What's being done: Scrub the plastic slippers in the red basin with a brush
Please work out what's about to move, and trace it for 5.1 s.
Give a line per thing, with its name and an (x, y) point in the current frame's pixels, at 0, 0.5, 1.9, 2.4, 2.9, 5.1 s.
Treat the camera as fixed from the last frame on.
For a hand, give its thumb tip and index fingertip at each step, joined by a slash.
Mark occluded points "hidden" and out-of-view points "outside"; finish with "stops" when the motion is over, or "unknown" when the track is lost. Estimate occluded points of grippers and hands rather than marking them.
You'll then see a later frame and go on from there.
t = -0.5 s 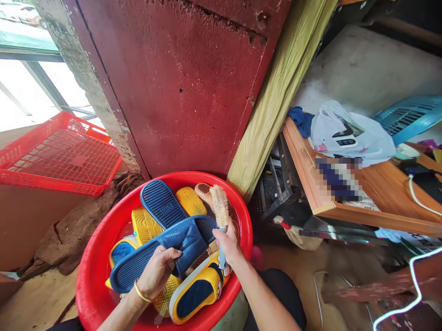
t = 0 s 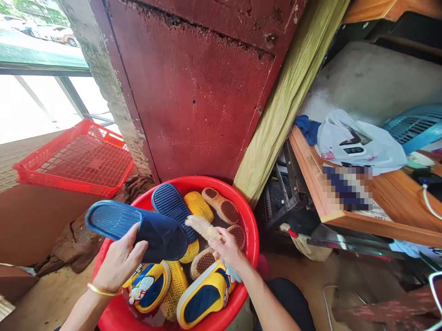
scrub brush with light blue handle: (210, 236) hidden (216, 232) (229, 227) (223, 239) (213, 232)
navy blue plastic slipper: (138, 230) (150, 256) (142, 249) stops
navy blue plastic slipper: (173, 208) (173, 208) (201, 213) (254, 244) (186, 272) (214, 249)
left hand: (148, 239)/(152, 229) (168, 237)/(164, 230) (179, 201)/(175, 209) (187, 200)/(182, 195) (182, 229)/(178, 221) (191, 224)/(197, 225)

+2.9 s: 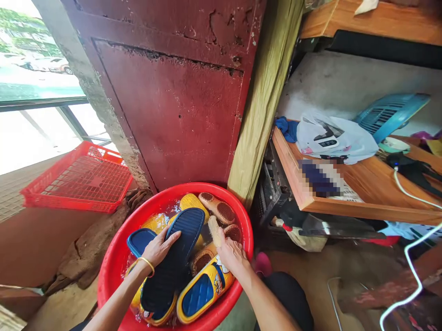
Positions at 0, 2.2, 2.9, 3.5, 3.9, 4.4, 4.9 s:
scrub brush with light blue handle: (218, 239) (207, 233) (211, 225) (224, 228) (219, 227) (211, 231) (211, 231)
navy blue plastic slipper: (173, 259) (191, 245) (183, 247) (189, 248) (193, 244) (189, 245) (185, 250)
left hand: (178, 233)/(175, 226) (186, 227)/(193, 229) (189, 241)/(192, 229) (187, 240)/(186, 230) (189, 239)/(187, 230) (189, 239)/(188, 230) (190, 242)/(190, 234)
right hand: (221, 248)/(220, 229) (205, 243)/(207, 237) (211, 234)/(213, 227) (224, 234)/(225, 229) (217, 239)/(220, 226) (216, 244)/(215, 231) (215, 241)/(213, 235)

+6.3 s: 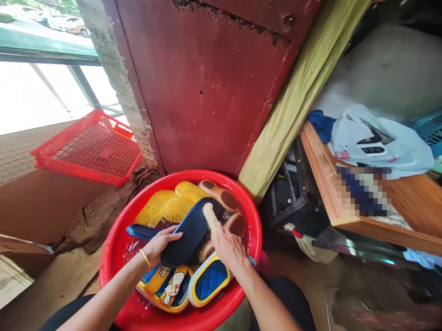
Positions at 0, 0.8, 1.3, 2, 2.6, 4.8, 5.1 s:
scrub brush with light blue handle: (214, 224) (195, 257) (209, 237) (216, 229) (188, 266) (211, 223) (217, 211)
left hand: (186, 236)/(188, 232) (174, 232)/(177, 233) (176, 232)/(178, 233) (184, 236)/(184, 234) (174, 222)/(183, 231) unknown
right hand: (215, 236)/(217, 224) (206, 264)/(203, 255) (215, 248)/(213, 245) (216, 237)/(217, 231) (200, 276)/(194, 260) (214, 237)/(213, 232) (217, 217)/(219, 214)

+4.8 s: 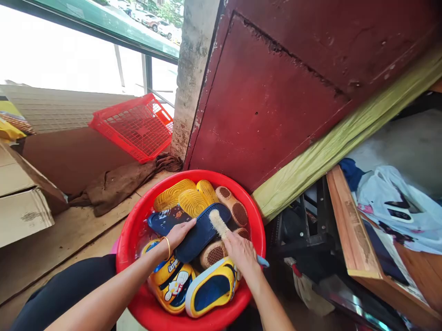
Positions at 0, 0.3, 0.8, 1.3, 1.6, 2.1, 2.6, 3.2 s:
scrub brush with light blue handle: (224, 230) (229, 220) (223, 226) (227, 227) (210, 234) (229, 220) (251, 225) (223, 265)
navy blue plastic slipper: hidden (199, 233) (202, 231) (211, 229) (210, 224) (208, 228) (200, 237) (203, 246)
right hand: (224, 245)/(222, 239) (229, 226)/(229, 224) (223, 239)/(222, 234) (227, 238)/(229, 227) (216, 246)/(213, 235) (230, 227)/(230, 225) (252, 237)/(251, 222) (225, 276)/(223, 262)

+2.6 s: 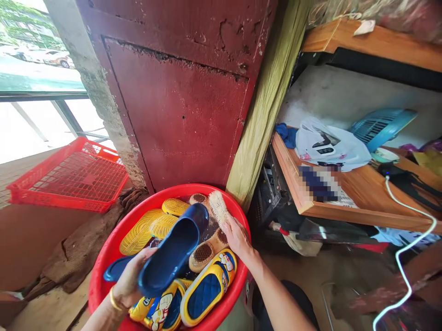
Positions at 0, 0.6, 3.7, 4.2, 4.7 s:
scrub brush with light blue handle: (222, 213) (206, 261) (246, 235) (218, 231) (191, 234)
navy blue plastic slipper: (174, 249) (185, 255) (207, 257) (171, 264) (159, 262)
left hand: (159, 247)/(172, 246) (182, 258)/(180, 250) (219, 241)/(216, 235) (188, 249)/(187, 241) (178, 234)/(188, 233)
right hand: (226, 223)/(222, 211) (210, 269)/(207, 258) (242, 235)/(240, 228) (217, 244)/(220, 225) (194, 247)/(193, 237)

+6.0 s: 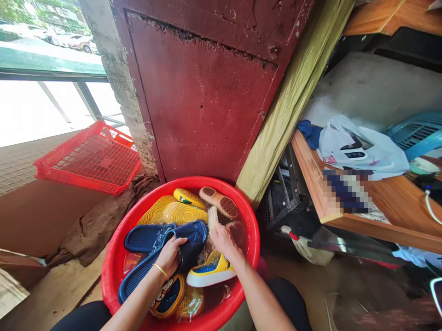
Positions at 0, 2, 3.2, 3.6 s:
scrub brush with light blue handle: (214, 224) (238, 240) (231, 235) (223, 231)
navy blue plastic slipper: (166, 259) (171, 264) (172, 253) (195, 241)
left hand: (190, 240)/(189, 231) (194, 255)/(192, 250) (175, 249)/(172, 246) (195, 247)/(193, 241)
right hand: (216, 229)/(212, 223) (237, 247)/(233, 242) (229, 247)/(229, 229) (226, 242)/(222, 230)

